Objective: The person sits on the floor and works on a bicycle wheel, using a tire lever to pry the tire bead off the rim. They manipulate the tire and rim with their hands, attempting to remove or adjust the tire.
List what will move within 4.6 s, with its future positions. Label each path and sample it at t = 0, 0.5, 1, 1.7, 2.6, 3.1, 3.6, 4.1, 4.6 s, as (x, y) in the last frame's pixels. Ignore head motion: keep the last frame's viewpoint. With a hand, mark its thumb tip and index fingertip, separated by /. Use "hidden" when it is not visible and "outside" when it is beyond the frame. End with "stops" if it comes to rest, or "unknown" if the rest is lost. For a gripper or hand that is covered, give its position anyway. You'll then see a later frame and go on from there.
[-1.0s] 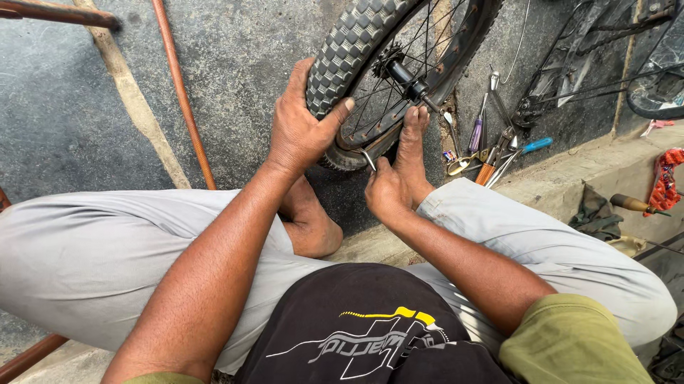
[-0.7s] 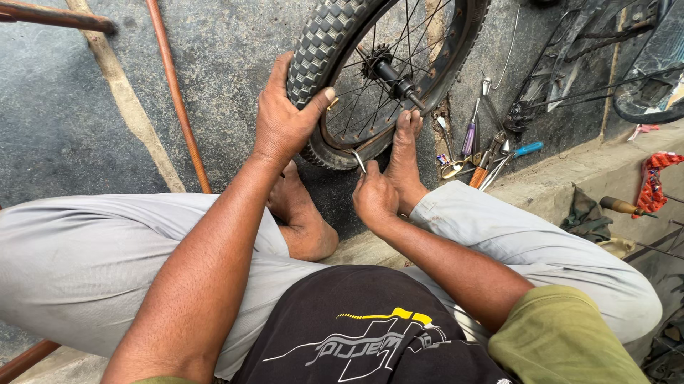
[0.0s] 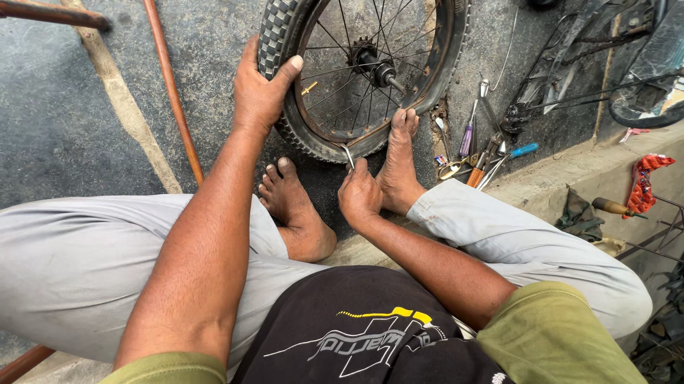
bicycle wheel with knobby tire: (370, 62) (369, 61) (361, 57) (362, 57) (363, 50) (360, 55) (365, 49) (365, 58) (363, 62)
metal tire lever: (351, 160) (347, 160) (350, 145) (354, 148) (352, 158) (353, 164) (360, 163) (374, 105) hidden
left hand: (303, 63)/(271, 38) (291, 58)/(253, 31) (297, 58)/(251, 33) (296, 60)/(243, 37) (299, 63)/(248, 41) (300, 65)/(258, 39) (296, 63)/(251, 39) stops
right hand: (349, 174)/(355, 168) (346, 177)/(350, 175) (360, 154)/(364, 149) (364, 156)/(371, 160) (353, 182)/(360, 170) (354, 189)/(357, 178) (366, 192)/(367, 182) (349, 137)/(359, 135) (348, 140)/(351, 134)

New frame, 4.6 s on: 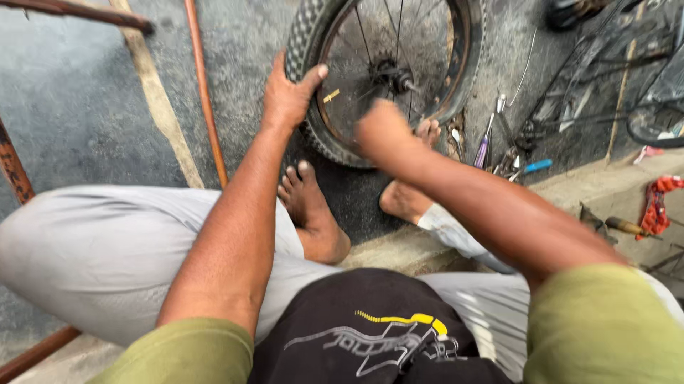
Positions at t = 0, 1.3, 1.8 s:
metal tire lever: hidden (391, 119) (407, 128)
right hand: (366, 143)/(369, 137) (391, 136)/(399, 136) (382, 150)/(395, 146)

